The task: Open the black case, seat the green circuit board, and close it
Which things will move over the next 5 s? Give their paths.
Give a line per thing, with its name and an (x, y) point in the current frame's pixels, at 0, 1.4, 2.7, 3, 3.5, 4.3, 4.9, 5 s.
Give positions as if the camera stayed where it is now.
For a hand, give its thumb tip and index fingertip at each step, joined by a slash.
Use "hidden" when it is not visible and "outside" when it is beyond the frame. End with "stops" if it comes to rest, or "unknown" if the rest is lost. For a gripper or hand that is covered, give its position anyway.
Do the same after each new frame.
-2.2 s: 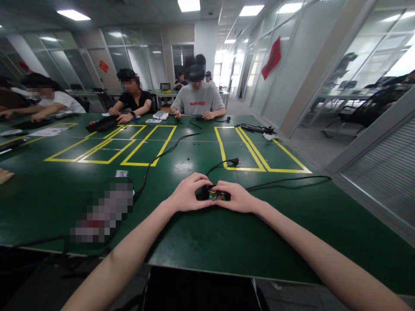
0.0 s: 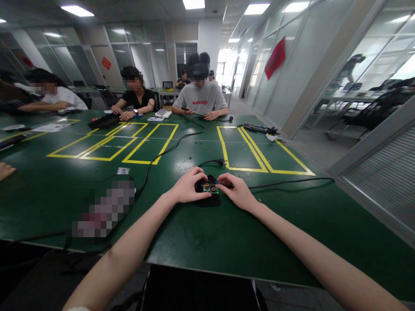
left hand: (210, 195)/(209, 183) (207, 189)/(207, 185) (197, 183)/(198, 185) (197, 179)/(198, 182) (192, 189)/(193, 191) (194, 190)/(195, 191) (199, 189)/(195, 194) (199, 188)/(193, 195)
right hand: (216, 185)/(214, 182) (213, 189)/(212, 187) (225, 185)/(225, 183) (228, 180)/(224, 181) (224, 188)/(220, 190) (222, 191)/(223, 195) (218, 189)/(227, 197) (218, 189)/(225, 196)

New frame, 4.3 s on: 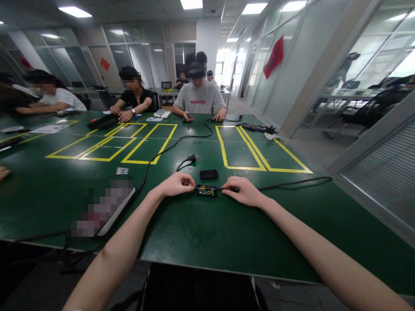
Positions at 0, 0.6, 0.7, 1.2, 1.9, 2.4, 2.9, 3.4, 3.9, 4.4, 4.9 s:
black case top half: (209, 175) (209, 175) (209, 175) (208, 175) (210, 181) (208, 183) (207, 187) (206, 189) (207, 188) (211, 190) (214, 189)
left hand: (193, 189)/(194, 190) (198, 188)/(194, 193) (198, 188)/(193, 194) (198, 188)/(194, 192) (201, 182)/(203, 174) (200, 185)/(202, 180) (198, 181)/(201, 184) (171, 186)/(159, 174) (184, 185)/(169, 169) (207, 200)/(211, 189) (219, 197)/(212, 189)
right hand: (221, 190)/(222, 194) (217, 188)/(226, 196) (217, 188)/(224, 195) (217, 190)/(207, 180) (214, 185)/(212, 179) (215, 183)/(210, 182) (215, 189)/(210, 186) (216, 194)/(211, 190) (216, 195)/(211, 192) (217, 201)/(215, 197) (215, 197)/(210, 189)

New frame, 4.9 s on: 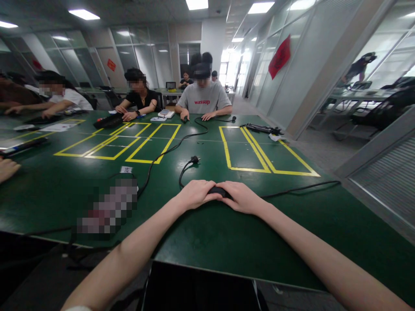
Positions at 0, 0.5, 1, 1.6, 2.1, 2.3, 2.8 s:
black case bottom half: (217, 195) (222, 193) (222, 193) (223, 191) (224, 196) (225, 189) (282, 153)
black case top half: (217, 190) (222, 188) (221, 188) (223, 186) (224, 192) (225, 184) (280, 148)
left hand: (222, 198)/(215, 190) (221, 196)/(215, 190) (222, 197)/(220, 185) (220, 194)/(221, 184) (220, 197)/(223, 189) (220, 192)/(225, 175) (219, 200)/(220, 193)
right hand: (218, 198)/(213, 190) (224, 195)/(219, 188) (222, 194)/(221, 189) (224, 194)/(223, 188) (223, 200)/(230, 191) (228, 183)/(236, 183) (275, 153)/(280, 158)

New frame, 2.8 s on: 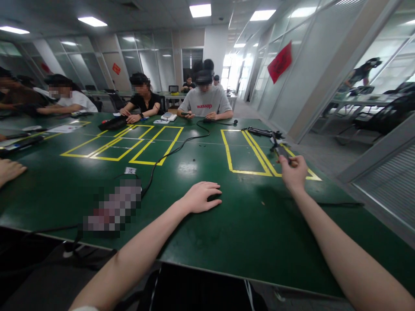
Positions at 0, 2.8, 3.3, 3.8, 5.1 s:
green circuit board with power cord: hidden hidden hidden (260, 173) (225, 201)
black case bottom half: (283, 157) hidden hidden (250, 176) (220, 212)
black case top half: (282, 152) hidden hidden (248, 172) (217, 194)
left hand: (221, 203)/(222, 195) (222, 200)/(223, 197) (222, 201)/(223, 197) (224, 200)/(225, 191) (224, 221)/(226, 194)

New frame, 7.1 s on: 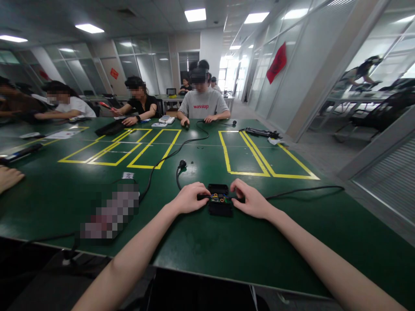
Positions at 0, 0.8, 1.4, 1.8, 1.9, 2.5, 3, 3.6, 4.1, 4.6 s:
left hand: (208, 199)/(212, 198) (208, 196)/(211, 198) (208, 204)/(211, 205) (205, 198)/(209, 198) (205, 198)/(209, 198) (207, 198)/(210, 201) (211, 205)/(209, 200) (216, 206)/(215, 179) (215, 207)/(215, 182) (214, 206)/(216, 184)
right hand: (234, 200)/(231, 196) (231, 193)/(233, 200) (229, 202)/(233, 208) (230, 197)/(228, 198) (229, 198)/(229, 199) (227, 205)/(233, 206) (228, 204)/(232, 205) (226, 190)/(226, 187) (227, 191)/(224, 185) (228, 193)/(225, 187)

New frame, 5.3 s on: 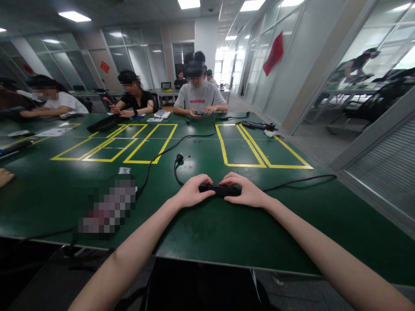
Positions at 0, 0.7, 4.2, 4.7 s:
green circuit board with power cord: hidden hidden (297, 168) (284, 166)
black case bottom half: (219, 194) (219, 194) (290, 169) (287, 170)
black case top half: (219, 188) (219, 189) (289, 165) (289, 161)
left hand: (214, 193)/(212, 188) (217, 196)/(216, 190) (219, 201)/(218, 194) (219, 201)/(217, 194)
right hand: (224, 197)/(219, 188) (221, 197)/(218, 193) (282, 167)/(286, 164) (295, 160)/(293, 166)

